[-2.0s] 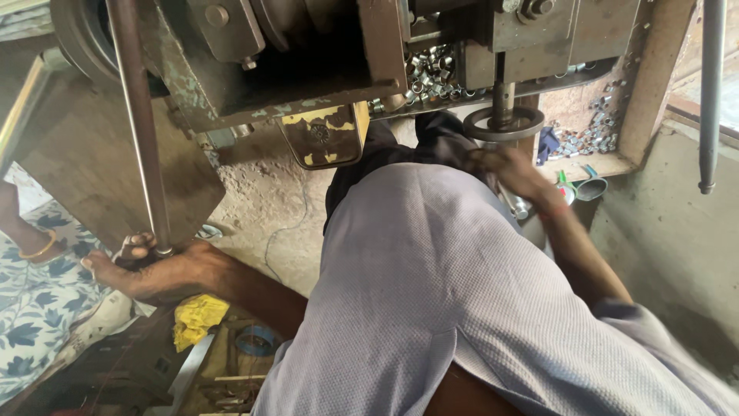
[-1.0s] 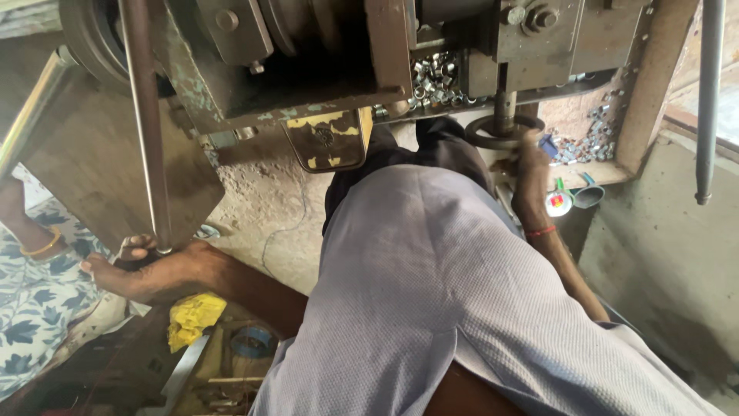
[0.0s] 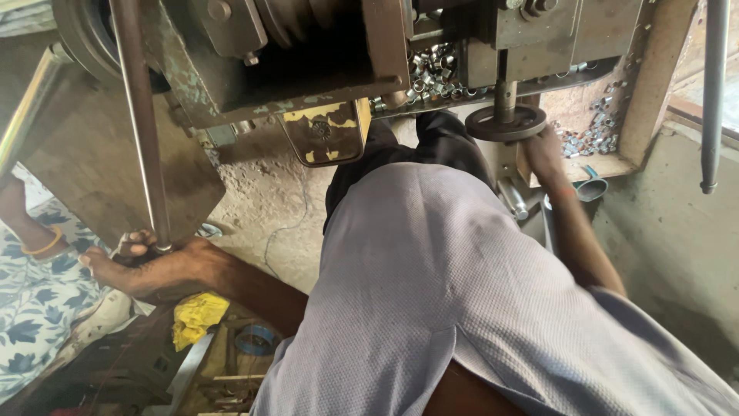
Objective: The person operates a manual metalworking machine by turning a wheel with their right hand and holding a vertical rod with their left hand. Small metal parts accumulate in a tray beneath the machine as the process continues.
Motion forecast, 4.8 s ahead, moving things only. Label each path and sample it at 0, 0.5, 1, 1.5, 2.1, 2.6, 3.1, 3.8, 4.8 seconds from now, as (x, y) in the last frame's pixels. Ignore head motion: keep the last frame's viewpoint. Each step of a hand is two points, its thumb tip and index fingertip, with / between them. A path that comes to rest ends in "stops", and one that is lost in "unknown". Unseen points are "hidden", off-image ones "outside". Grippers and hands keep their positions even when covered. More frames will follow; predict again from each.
left hand: (95, 268)/(90, 246) (109, 271)/(111, 251) (91, 268)/(89, 248) (89, 265)/(85, 244) (95, 268)/(92, 244) (107, 262)/(113, 247) (97, 263)/(97, 246) (100, 272)/(95, 245) (107, 270)/(111, 251)
right hand: (520, 125)/(515, 121) (501, 125)/(492, 120) (481, 127)/(480, 127) (569, 107)/(520, 119) (471, 131)/(463, 136) (483, 136)/(478, 133) (515, 145)/(511, 137) (577, 108)/(525, 126) (498, 129)/(485, 126)

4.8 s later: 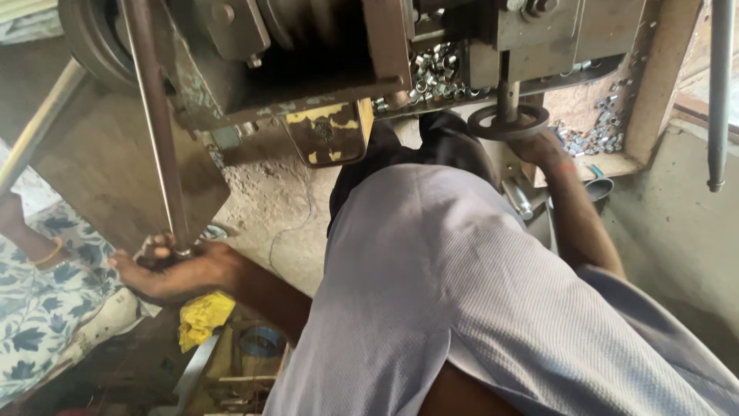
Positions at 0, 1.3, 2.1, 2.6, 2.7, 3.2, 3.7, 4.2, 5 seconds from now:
left hand: (116, 270)/(120, 251) (103, 273)/(107, 249) (104, 259)/(115, 248) (102, 266)/(111, 251) (108, 267)/(105, 247) (104, 268)/(100, 249) (110, 268)/(108, 251) (108, 262)/(107, 242) (99, 271)/(104, 250)
right hand: (504, 128)/(491, 124) (583, 102)/(528, 113) (476, 140)/(475, 136) (514, 151)/(505, 152) (532, 129)/(523, 125) (578, 109)/(527, 115) (503, 128)/(500, 129) (486, 150)/(480, 148) (480, 134)/(478, 128)

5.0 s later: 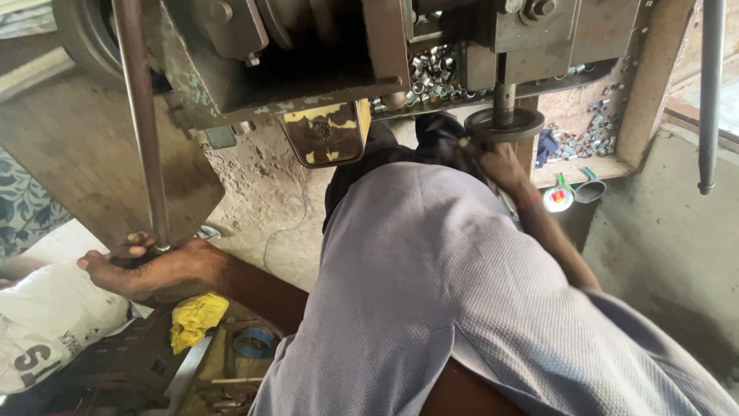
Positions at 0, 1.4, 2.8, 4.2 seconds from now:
right hand: (474, 137)/(471, 132) (465, 152)/(466, 155) (571, 107)/(521, 117) (495, 151)/(497, 126)

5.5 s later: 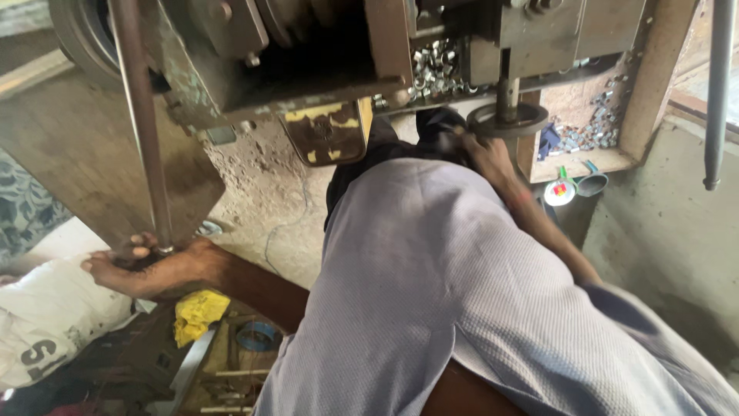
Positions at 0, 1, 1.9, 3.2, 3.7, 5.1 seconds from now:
long steel lever rod: (144, 124) (152, 129) (149, 129) (143, 124) (144, 126) (158, 129)
left hand: (92, 272)/(92, 248) (93, 273)/(99, 248) (92, 286)/(115, 256) (92, 273)/(115, 257) (98, 277)/(101, 253) (115, 280)/(103, 252)
right hand: (474, 132)/(470, 133) (529, 140)/(516, 130) (582, 106)/(526, 120) (519, 138)/(511, 122) (564, 110)/(522, 112) (505, 131)/(501, 121)

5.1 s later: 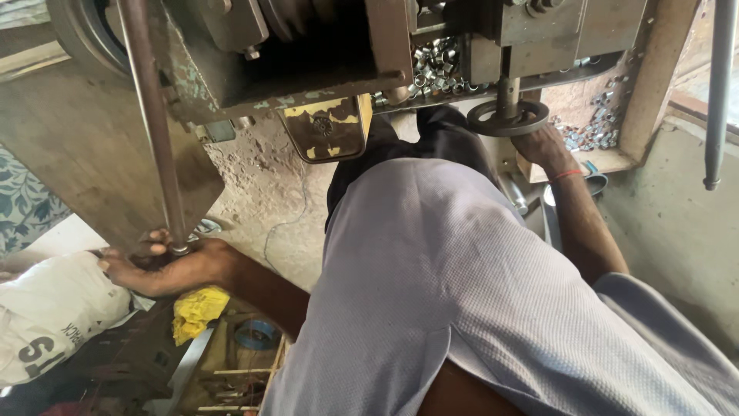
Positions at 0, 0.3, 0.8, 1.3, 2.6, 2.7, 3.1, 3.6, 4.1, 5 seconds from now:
long steel lever rod: (156, 125) (145, 124) (142, 121) (147, 123) (151, 121) (147, 121) (144, 122) stops
left hand: (110, 276)/(98, 248) (87, 272)/(116, 263) (86, 275)/(110, 258) (89, 277)/(102, 251) (85, 269)/(101, 250) (85, 270)/(99, 250) (82, 274)/(98, 250) (87, 271)/(93, 246) (87, 270)/(96, 244) (84, 267)/(106, 251)
right hand: (504, 131)/(499, 121) (500, 149)/(494, 139) (552, 115)/(520, 113) (580, 104)/(525, 120) (509, 143)/(506, 128) (517, 128)/(514, 116) (558, 111)/(518, 114) (577, 103)/(527, 123) (528, 132)/(520, 123) (498, 126)/(492, 116)

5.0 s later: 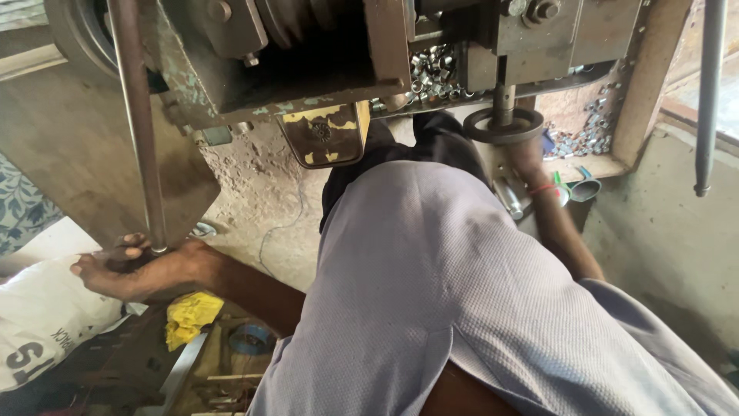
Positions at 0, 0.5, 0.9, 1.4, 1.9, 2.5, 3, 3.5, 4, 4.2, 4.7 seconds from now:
left hand: (82, 273)/(103, 256) (88, 275)/(84, 250) (92, 276)/(89, 249) (90, 277)/(82, 248) (84, 275)/(87, 251) (87, 277)/(82, 249) (88, 277)/(81, 252) (91, 273)/(81, 248) (83, 268)/(80, 248) (86, 270)/(86, 249) (92, 271)/(82, 254)
right hand: (495, 133)/(489, 122) (572, 109)/(520, 113) (520, 127)/(506, 131) (495, 154)/(488, 156) (463, 144)/(464, 144) (561, 117)/(521, 116) (563, 112)/(522, 137) (519, 159)/(498, 162) (470, 143)/(469, 132) (517, 142)/(512, 137) (565, 116)/(521, 120)

